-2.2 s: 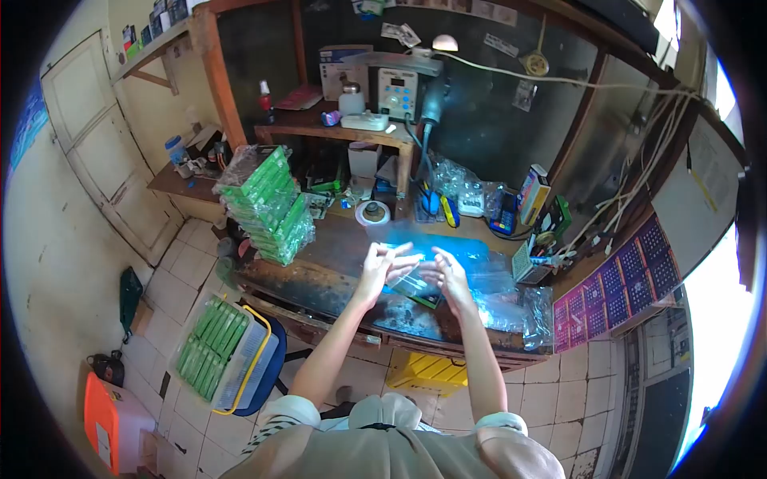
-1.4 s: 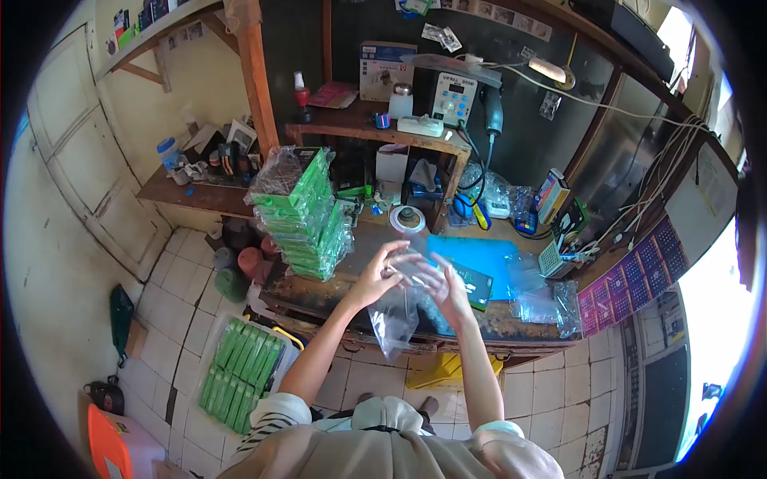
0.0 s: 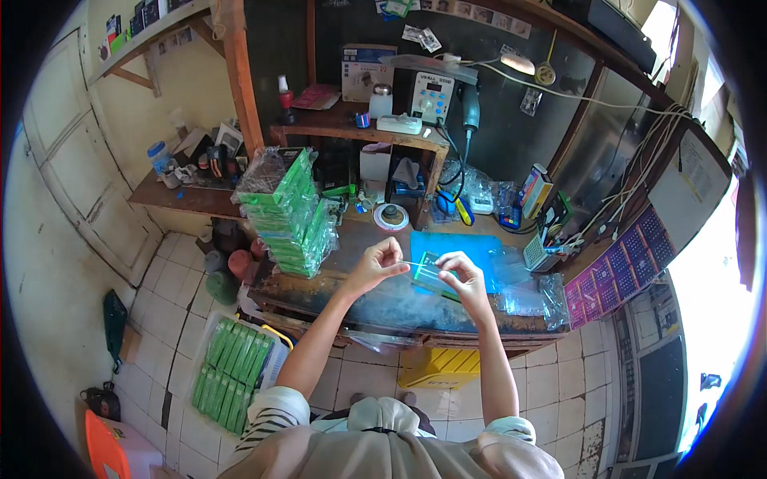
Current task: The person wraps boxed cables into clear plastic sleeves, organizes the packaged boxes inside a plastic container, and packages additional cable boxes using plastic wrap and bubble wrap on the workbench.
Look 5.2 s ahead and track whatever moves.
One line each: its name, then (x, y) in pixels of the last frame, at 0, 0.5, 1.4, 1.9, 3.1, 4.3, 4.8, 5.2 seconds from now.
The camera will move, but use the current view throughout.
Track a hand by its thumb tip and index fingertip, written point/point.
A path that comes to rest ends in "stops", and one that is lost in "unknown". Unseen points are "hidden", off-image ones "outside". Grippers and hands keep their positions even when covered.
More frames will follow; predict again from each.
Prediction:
clear plastic sleeve: (398, 307) (417, 302) (419, 304) (409, 308) (414, 310) (428, 312) stops
green and black cable box: (434, 275) (434, 275) (434, 275) (441, 278) (485, 247) (470, 244) (468, 253) (462, 250)
left hand: (410, 268)/(395, 264) (425, 260)/(418, 260) (425, 258)/(420, 264) (418, 267)/(412, 267) (426, 271)/(422, 267) (428, 283)/(426, 276) (418, 280)/(420, 273) (420, 284)/(421, 277)
right hand: (439, 274)/(443, 274) (452, 269)/(457, 270) (457, 263)/(453, 258) (454, 300)/(468, 266) (488, 253)/(485, 248) (473, 272)/(475, 247) (474, 283)/(473, 254) (470, 278)/(468, 257)

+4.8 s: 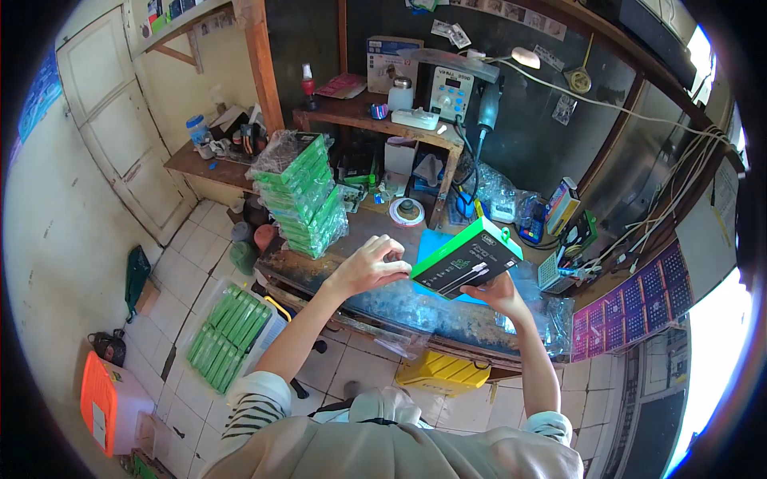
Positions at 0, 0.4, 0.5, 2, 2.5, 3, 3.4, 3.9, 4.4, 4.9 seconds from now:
clear plastic sleeve: (405, 314) (408, 315) (407, 315) (427, 306) (431, 302) (428, 281) (439, 263) (432, 243) (444, 263) (448, 276)
green and black cable box: (466, 259) (461, 255) (459, 255) (441, 258) (433, 268) (427, 292) (437, 286) (423, 274) (443, 284) (445, 287)
left hand: (403, 278)/(405, 271) (405, 282)/(406, 275) (404, 287)/(403, 279) (420, 273)/(428, 216) (418, 254)/(413, 245) (421, 239)/(413, 215) (432, 248)/(432, 244) (424, 224)/(425, 222) (431, 243)/(431, 247) (438, 258)/(423, 238)
right hand: (463, 291)/(469, 261) (459, 285)/(464, 264) (459, 285)/(466, 264) (450, 280)/(472, 227) (450, 260)/(454, 247) (458, 242)/(462, 236) (468, 231)/(475, 218) (450, 249)/(446, 251) (472, 247)/(467, 257) (466, 259)/(474, 256)

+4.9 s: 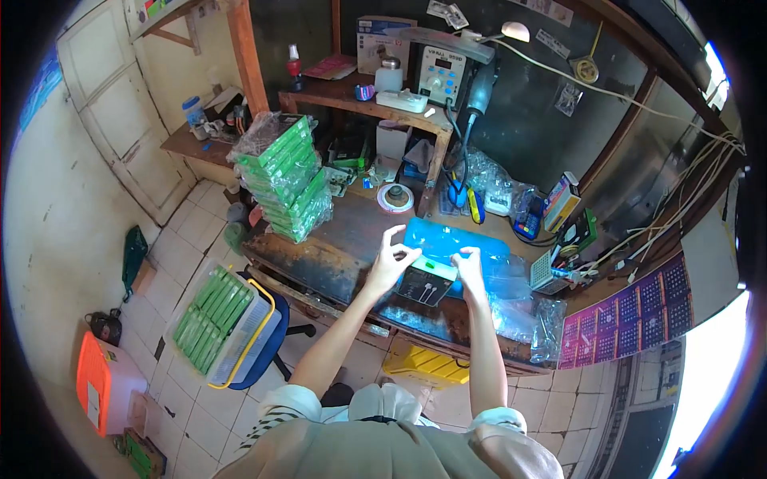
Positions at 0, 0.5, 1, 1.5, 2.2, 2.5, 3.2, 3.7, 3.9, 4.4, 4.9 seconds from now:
clear plastic sleeve: (429, 269) (427, 279) (418, 283) (257, 284) (223, 311) (228, 311) (231, 313) (232, 315) (232, 314) (227, 314) (239, 317)
green and black cable box: (425, 280) (427, 280) (418, 283) (257, 284) (223, 310) (229, 311) (232, 313) (233, 315) (233, 314) (228, 314) (241, 318)
left hand: (417, 249)/(404, 227) (418, 259)/(419, 246) (410, 292)/(398, 277) (258, 304)/(248, 297) (224, 332)/(217, 329) (227, 331)/(219, 329) (226, 344)/(220, 336) (230, 346)/(225, 334) (229, 344)/(224, 335) (225, 329)/(220, 326) (236, 335)/(226, 328)
right hand: (450, 252)/(460, 249) (432, 283)/(440, 257) (426, 288)/(434, 275) (274, 306)/(277, 291) (236, 302)/(230, 289) (242, 302)/(234, 291) (242, 296)/(232, 295) (241, 294)/(230, 294) (241, 294)/(230, 293) (237, 302)/(227, 297) (252, 304)/(250, 306)

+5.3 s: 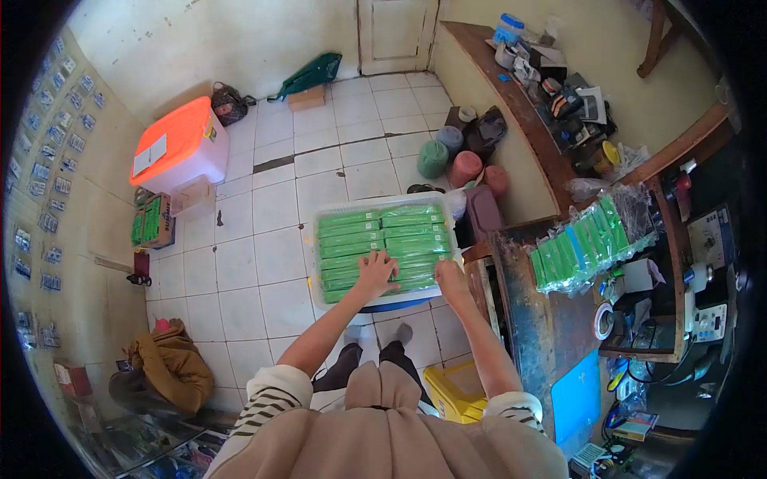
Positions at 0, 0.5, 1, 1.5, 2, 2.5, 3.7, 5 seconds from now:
green and black cable box: (418, 281) (413, 285) (420, 282) (410, 286) (296, 274) (207, 229) (251, 116) hidden
yellow-handled plastic bin of green boxes: (383, 250) (379, 252) (383, 249) (367, 255) (252, 245) (184, 206) (238, 105) (261, 122)
left hand: (398, 289)/(394, 274) (348, 271)/(332, 248) (319, 264)/(310, 251) (293, 274)/(282, 261) (192, 279)/(183, 267) (142, 229)/(139, 220) (210, 116)/(210, 113) (217, 168)/(218, 165)
right hand: (440, 276)/(439, 275) (443, 266)/(449, 246) (448, 245)/(457, 236) (441, 236)/(449, 228) (321, 216)/(328, 205) (232, 182)/(236, 174) (270, 98)/(273, 94) (278, 138)/(280, 135)

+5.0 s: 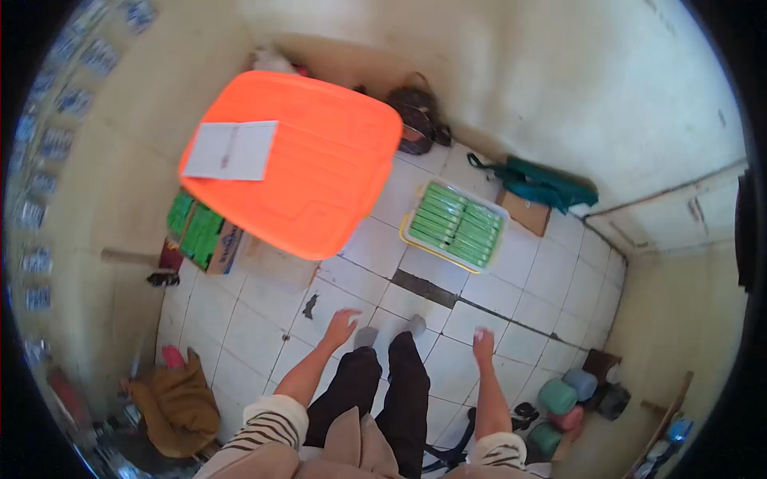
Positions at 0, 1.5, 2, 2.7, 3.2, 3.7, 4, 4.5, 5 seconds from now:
empty clear plastic bin: (280, 263) (277, 258) (268, 271) (249, 433) outside outside outside outside outside
left hand: (357, 322)/(359, 313) (247, 264)/(237, 251) (232, 276)/(229, 263) (184, 381)/(185, 364) outside outside outside outside outside
right hand: (473, 336)/(477, 328) (304, 289)/(320, 282) (300, 301)/(311, 294) outside outside outside outside outside outside

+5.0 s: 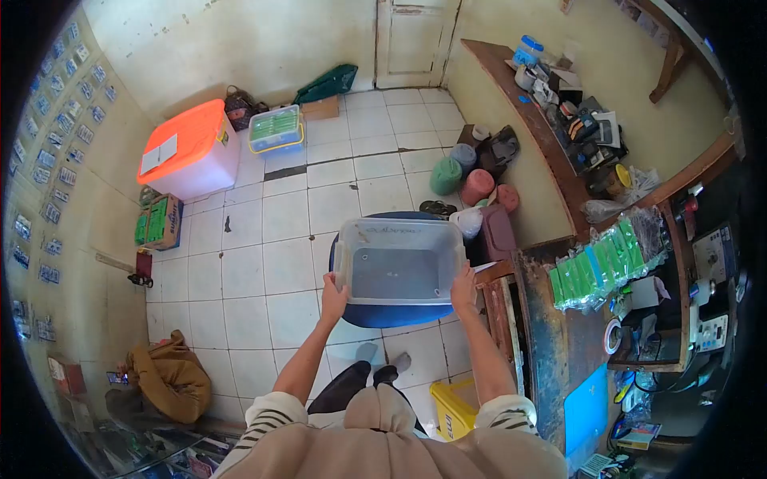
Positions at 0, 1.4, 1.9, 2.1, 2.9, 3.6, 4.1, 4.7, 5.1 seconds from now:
green and black cable box: hidden (671, 267) (657, 368) (611, 403) (585, 416) (578, 393) (575, 404) (587, 400) (593, 402)
crinkled clear bubble wrap bag: hidden (679, 258) (660, 368) (614, 403) (589, 437) (581, 404) (576, 407) (586, 398) (589, 374)
left hand: (346, 287)/(334, 274) (669, 264)/(676, 240) (645, 338)/(649, 298) (607, 379)/(610, 362) (587, 403)/(587, 392) (580, 364)/(584, 361) (588, 376)/(588, 377) (594, 353)/(597, 355) (602, 332)/(601, 338)
right hand: (457, 281)/(468, 263) (653, 280)/(674, 276) (652, 398)/(655, 397) (605, 431)/(607, 427) (580, 463)/(587, 462) (579, 443)/(579, 432) (583, 434)/(577, 425) (585, 423)/(596, 420) (590, 423)/(596, 422)

